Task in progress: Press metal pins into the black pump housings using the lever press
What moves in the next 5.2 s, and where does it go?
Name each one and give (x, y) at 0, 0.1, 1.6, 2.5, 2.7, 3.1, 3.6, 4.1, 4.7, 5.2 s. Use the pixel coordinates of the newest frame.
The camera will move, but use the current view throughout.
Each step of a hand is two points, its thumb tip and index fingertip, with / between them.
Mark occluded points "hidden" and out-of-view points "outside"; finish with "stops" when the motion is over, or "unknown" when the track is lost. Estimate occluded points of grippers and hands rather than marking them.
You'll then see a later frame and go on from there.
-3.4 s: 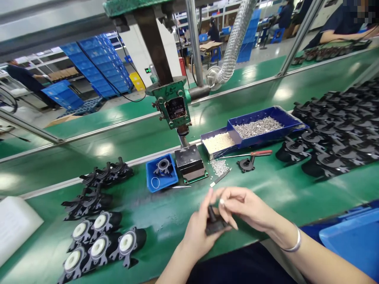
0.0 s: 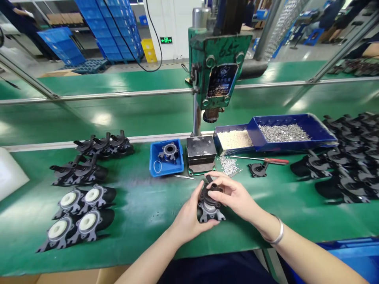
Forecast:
black pump cover with spout: (211, 192) (211, 193) (213, 204) (205, 155) (205, 143) (206, 138) (205, 139) (205, 204) (210, 203) (213, 204)
black pump housing with white impeller: (210, 210) (209, 209) (209, 216) (204, 169) (206, 154) (206, 145) (206, 149) (207, 215) (212, 213) (214, 213)
left hand: (216, 222)/(202, 182) (216, 222)/(202, 182) (216, 224)/(213, 199) (214, 177)/(204, 153) (213, 158)/(203, 138) (212, 151)/(202, 132) (212, 155)/(202, 135) (209, 219)/(205, 199) (209, 214)/(213, 196) (213, 217)/(215, 197)
right hand: (211, 195)/(210, 191) (211, 197)/(209, 193) (210, 209)/(220, 208) unknown

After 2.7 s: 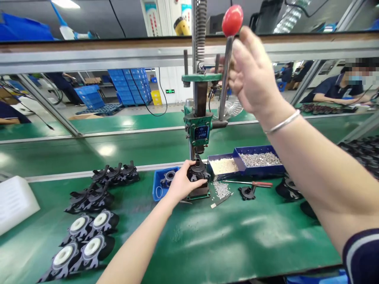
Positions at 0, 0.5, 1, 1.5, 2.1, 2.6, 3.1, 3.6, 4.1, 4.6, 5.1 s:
black pump cover with spout: (198, 169) (199, 164) (199, 166) (203, 227) (207, 224) (209, 225) (210, 225) (209, 225) (209, 224) (208, 224) (201, 233)
black pump housing with white impeller: (198, 177) (199, 171) (199, 173) (203, 236) (207, 234) (210, 234) (211, 235) (209, 234) (209, 233) (208, 233) (202, 240)
press lever with red knob: (227, 67) (237, 82) (265, 121) (222, 99) stops
left hand: (205, 181)/(196, 165) (205, 175)/(197, 161) (205, 178)/(196, 163) (207, 244)/(202, 222) (207, 238)/(209, 217) (211, 241)/(210, 217) (211, 241)/(210, 219) (210, 241)/(210, 218) (209, 241)/(210, 218) (213, 243)/(200, 209) (213, 248)/(195, 208)

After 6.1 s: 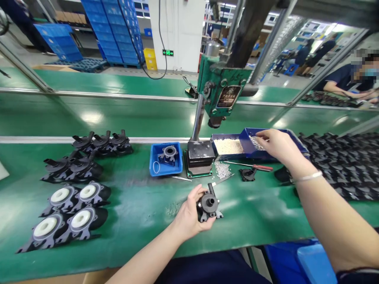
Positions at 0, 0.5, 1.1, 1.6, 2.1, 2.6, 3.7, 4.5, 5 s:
black pump cover with spout: (209, 203) (209, 202) (208, 203) (211, 201) (211, 201) (213, 201) (210, 202) (253, 205) (294, 202)
black pump housing with white impeller: (208, 211) (209, 210) (209, 212) (210, 209) (210, 209) (214, 209) (208, 211) (251, 212) (290, 210)
left hand: (212, 219)/(200, 186) (208, 215)/(200, 187) (209, 218)/(202, 187) (205, 193)/(206, 190) (205, 187)/(207, 189) (206, 200)/(212, 185) (210, 221)/(212, 196) (217, 228)/(216, 202) unknown
right hand: (254, 140)/(253, 140) (256, 139)/(258, 142) (221, 180)/(218, 182) (210, 192)/(210, 194) (220, 177)/(222, 180) (229, 196)/(223, 195) (224, 225)/(212, 220) (242, 222)/(240, 205) (279, 214)/(280, 200)

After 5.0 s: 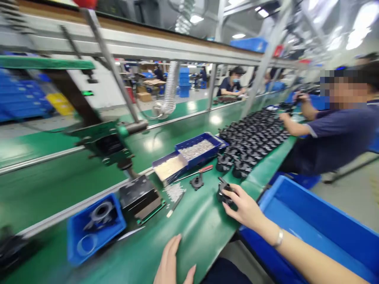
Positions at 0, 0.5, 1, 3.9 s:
black pump cover with spout: (226, 192) (146, 280) outside outside
black pump housing with white impeller: (227, 200) outside outside outside
right hand: (228, 205)/(223, 193) outside outside unknown

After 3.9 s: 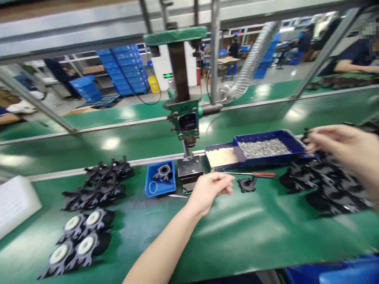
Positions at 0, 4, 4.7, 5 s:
black pump cover with spout: hidden (236, 229) (235, 232) (210, 225)
left hand: (234, 177)/(235, 180) (245, 235)/(238, 226) (238, 244)/(245, 235) (202, 208)/(213, 209)

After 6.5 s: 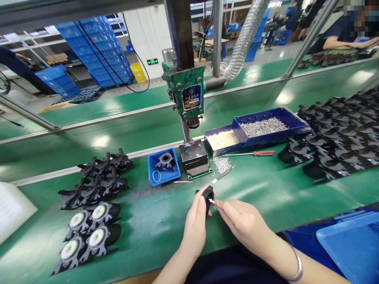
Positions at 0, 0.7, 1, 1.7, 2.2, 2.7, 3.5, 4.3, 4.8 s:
press lever with red knob: (217, 35) (217, 35) (217, 35) (217, 35) (217, 35) (217, 35) (217, 35) (217, 35) outside
black pump cover with spout: (207, 198) (208, 221) (213, 213) (217, 191) (203, 186) (208, 179) (205, 200) (208, 200) (194, 144)
black pump housing with white impeller: (99, 237) (99, 237) (131, 230) (196, 214) (206, 206) (206, 204) (203, 209) (204, 211) (195, 153)
small white shaft pin: (212, 202) (206, 238) (210, 226) (214, 201) (211, 194) (208, 188) hidden hidden hidden
left hand: (203, 197)/(208, 186) (214, 232)/(218, 221) (141, 242)/(116, 213) (208, 234)/(195, 200) (214, 219)/(197, 186) (216, 220)/(197, 184) (216, 220)/(197, 186) (216, 220)/(208, 198) (205, 155)/(192, 140)
right hand: (222, 210)/(216, 211) (216, 213)/(206, 207) (217, 208)/(209, 205) (218, 186)/(219, 187) (202, 187)/(207, 186) (209, 172)/(213, 176) (205, 205)/(206, 199) (207, 206)/(213, 200) unknown

